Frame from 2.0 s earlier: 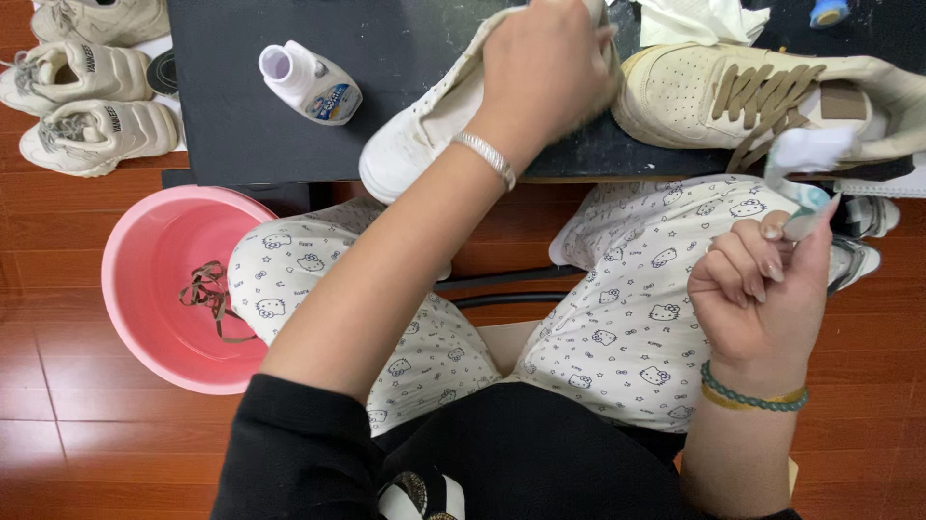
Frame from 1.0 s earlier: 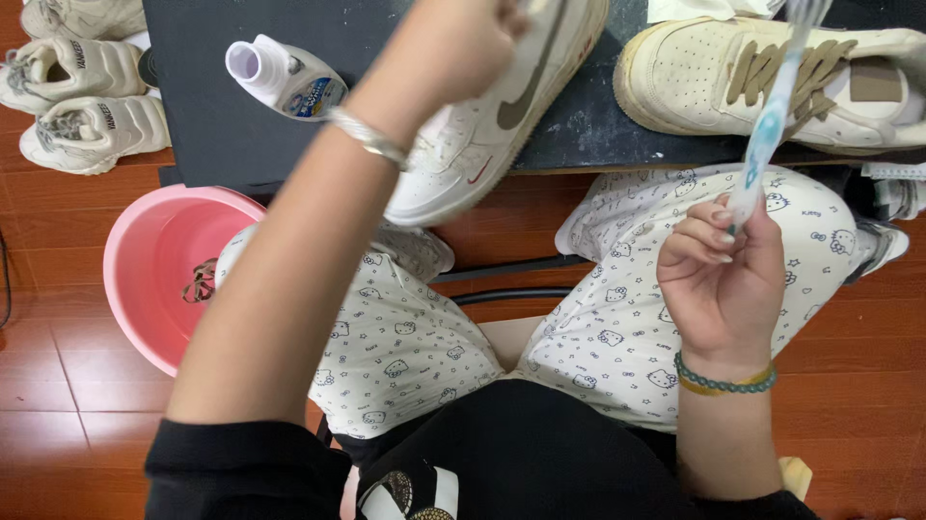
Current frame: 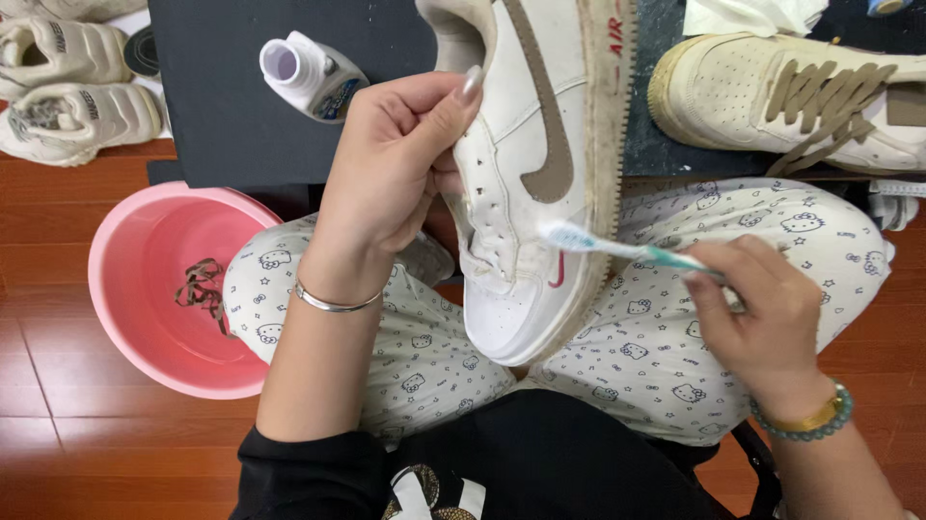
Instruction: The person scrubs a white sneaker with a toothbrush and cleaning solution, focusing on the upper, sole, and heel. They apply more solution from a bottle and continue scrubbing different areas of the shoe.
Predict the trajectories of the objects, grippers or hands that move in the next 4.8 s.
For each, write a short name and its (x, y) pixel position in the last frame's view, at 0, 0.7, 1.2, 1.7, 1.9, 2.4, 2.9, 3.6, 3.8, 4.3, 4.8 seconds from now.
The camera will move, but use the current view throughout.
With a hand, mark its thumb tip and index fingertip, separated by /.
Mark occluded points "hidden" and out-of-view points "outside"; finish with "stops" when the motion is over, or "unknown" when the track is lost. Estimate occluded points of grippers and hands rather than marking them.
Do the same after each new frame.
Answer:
white sneaker without laces: (538, 159) (541, 188) (557, 214) (558, 190) (558, 180) (541, 171) (538, 153) (533, 156) (531, 151) (514, 148) (557, 197)
white and teal toothbrush: (658, 257) (692, 234) (699, 240) (678, 262) (691, 269) (650, 312) (623, 303) (642, 265) (628, 274) (685, 252) (725, 216)
left hand: (464, 89)/(497, 95) (483, 129)/(514, 130) (520, 177)/(545, 173) (492, 164)/(517, 151) (478, 149)/(504, 142) (457, 125)/(488, 128) (461, 109)/(489, 120) (465, 128)/(492, 123) (464, 130)/(489, 122) (434, 122)/(464, 121) (476, 172)/(502, 167)
right hand: (684, 263)/(685, 253) (709, 260)/(713, 250) (726, 258)/(731, 244) (691, 276)/(702, 256) (697, 296)/(704, 268) (675, 321)/(672, 297) (652, 323)/(671, 295) (686, 304)/(690, 271) (677, 291)/(682, 269) (725, 281)/(736, 250) (762, 229)/(785, 210)

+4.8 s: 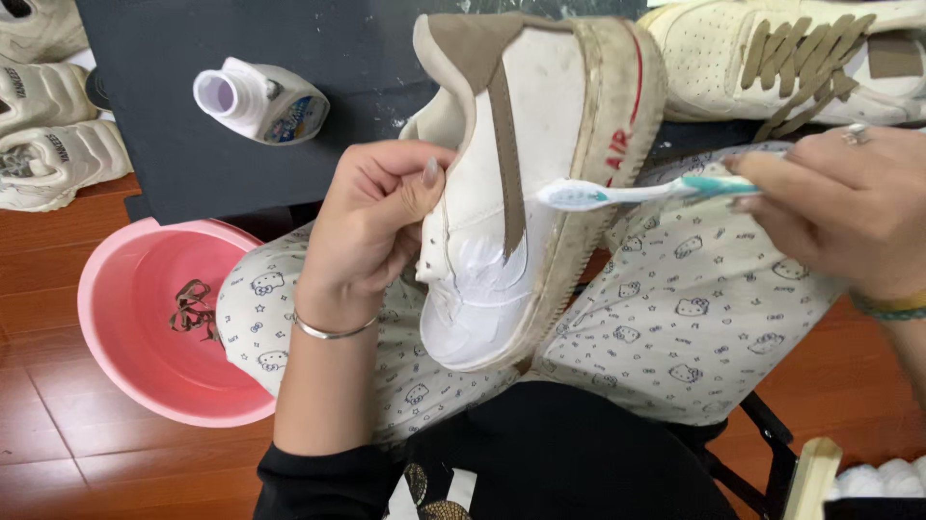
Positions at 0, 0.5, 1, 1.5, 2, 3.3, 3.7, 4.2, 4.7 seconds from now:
white sneaker without laces: (521, 188) (513, 199) (531, 211) (521, 184) (511, 176) (522, 170) (503, 151) (484, 120) (494, 105)
white and teal toothbrush: (697, 186) (697, 192) (652, 233) (642, 225) (609, 261) (606, 263) (613, 250) (615, 224) (586, 236)
left hand: (436, 172)/(462, 164) (434, 175)/(459, 170) (466, 186)/(487, 190) (444, 164)/(463, 169) (432, 140)/(457, 152) (481, 159)/(497, 155) (463, 139)/(482, 136) (437, 87)/(457, 91) (427, 36)/(453, 45)
right hand: (736, 196)/(757, 174) (728, 211)/(733, 180) (695, 240)/(701, 225) (674, 233)/(684, 212) (661, 278)/(653, 241) (680, 285)/(653, 246) (675, 283)/(668, 246) (666, 249)/(685, 226) (611, 271)/(613, 252)

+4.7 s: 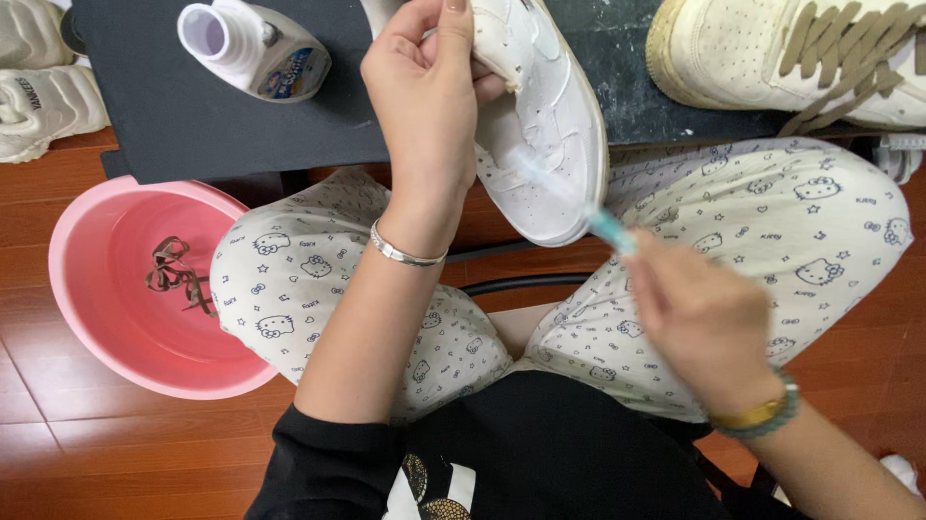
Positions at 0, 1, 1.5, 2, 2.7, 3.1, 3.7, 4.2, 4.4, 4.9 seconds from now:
white sneaker without laces: (521, 79) (527, 67) (543, 116) (525, 126) (523, 117) (511, 119) (523, 112) (513, 111) (519, 115) (510, 114)
white and teal toothbrush: (605, 225) (583, 253) (636, 120) (607, 122) (581, 150) (589, 139) (588, 132) (562, 156) (566, 134) (584, 168)
left hand: outside/(480, 8) outside (513, 63)/(530, 69) (463, 83)/(501, 62) (434, 109)/(472, 80) (443, 71)/(470, 61) (441, 80)/(438, 14) (390, 65)/(464, 77) (384, 67)/(489, 80) (413, 87)/(455, 91)
right hand: (629, 264)/(632, 243) (622, 286)/(621, 265) (674, 129)/(673, 140) (640, 141)/(640, 138) (608, 172)/(617, 179) (617, 162)/(618, 141) (609, 158)/(612, 142) (583, 176)/(591, 170) (592, 159)/(600, 155) (613, 184)/(620, 187)

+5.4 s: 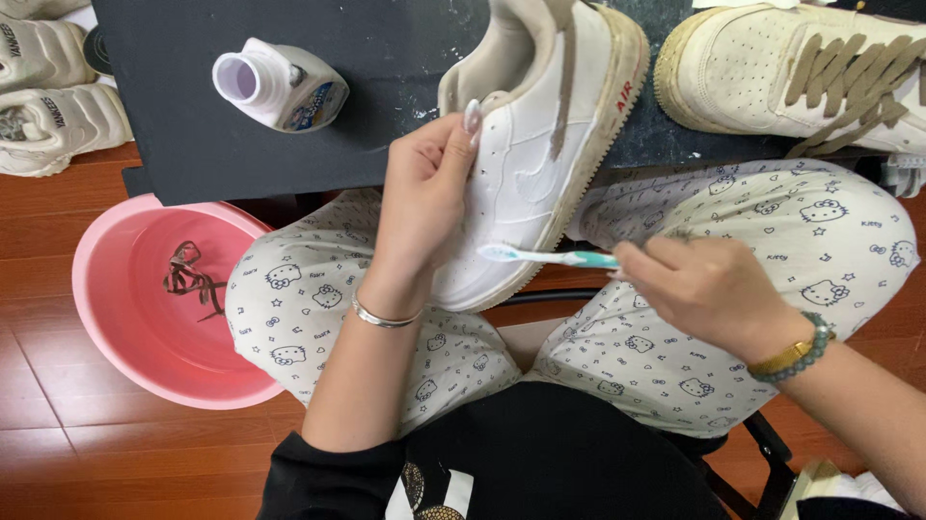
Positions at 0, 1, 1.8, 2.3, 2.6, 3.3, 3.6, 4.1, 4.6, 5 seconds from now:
white sneaker without laces: (532, 147) (546, 154) (543, 161) (528, 154) (526, 152) (523, 152) (520, 149) (514, 147) (496, 225) (561, 177)
white and teal toothbrush: (586, 260) (612, 245) (610, 241) (597, 208) (600, 226) (577, 264) (575, 270) (593, 247) (602, 281) (680, 249)
left hand: (477, 116)/(505, 142) (490, 182)/(541, 148) (597, 70)/(573, 82) (513, 44)/(541, 91) (544, 49)/(548, 57) (526, 53)/(525, 54) (506, 60)/(517, 56) (499, 57)/(509, 58) (530, 112)/(518, 154) (549, 106)/(523, 143)
right hand: (627, 266)/(630, 258) (637, 272)/(640, 249) (640, 270)/(639, 253) (620, 231)/(630, 227) (626, 239)/(632, 230) (603, 285)/(597, 274) (597, 289)/(597, 280) (616, 274)/(608, 273) (626, 303)/(623, 286) (704, 267)/(699, 250)

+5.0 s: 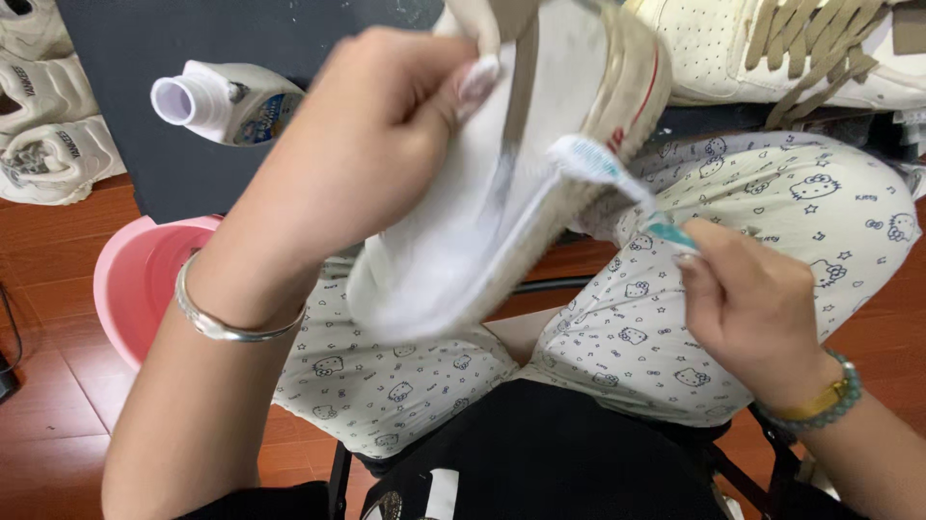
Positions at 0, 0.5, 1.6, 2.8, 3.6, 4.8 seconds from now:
white sneaker without laces: (506, 159) hidden (467, 38) stops
white and teal toothbrush: (663, 227) (813, 146) (634, 256) (577, 216) (555, 163) (604, 146)
white bottle of shoe cleaner: (239, 104) (239, 104) (291, 158) (243, 192) (107, 135) (182, 101)
right hand: (688, 244)/(684, 227) (797, 189)/(779, 192) (652, 278)/(646, 259) (624, 269)/(607, 235) (564, 203)/(559, 160) (609, 189)/(604, 142)

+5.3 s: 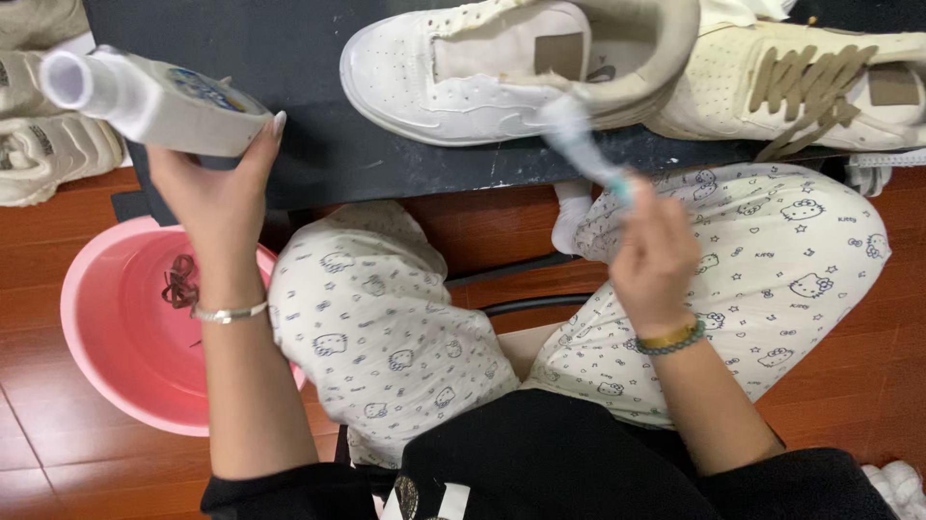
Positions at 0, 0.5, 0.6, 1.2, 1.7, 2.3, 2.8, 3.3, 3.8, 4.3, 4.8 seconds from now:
white sneaker without laces: (521, 69) (521, 69) (521, 69) (497, 68) (474, 82) stops
white and teal toothbrush: (616, 183) (683, 166) (739, 156) (682, 37) (662, 101) (644, 229) (592, 289) (557, 353) (556, 361) (557, 368) (627, 300)
white bottle of shoe cleaner: (176, 105) (293, 110) (312, 108) (278, 117) (304, 114) (443, 211) (463, 269) (416, 288) (420, 291) (426, 291) (397, 226)
left hand: (283, 125)/(215, 93) (372, 175)/(280, 95) (380, 173)/(296, 105) (353, 173)/(287, 114) (370, 169)/(305, 115) (439, 248)/(438, 178) (449, 304)/(453, 228) (331, 276)/(378, 218) (308, 261)/(379, 228) (271, 255)/(373, 224) (254, 173)/(345, 175)
right hand: (638, 205)/(637, 175) (679, 184)/(681, 161) (709, 180)/(714, 164) (596, 92)/(658, 21) (587, 99)/(647, 67) (664, 257)/(669, 259) (660, 325)/(632, 281) (618, 409)/(622, 381) (547, 419)/(582, 393) (552, 399)/(590, 383) (767, 348)/(789, 327)

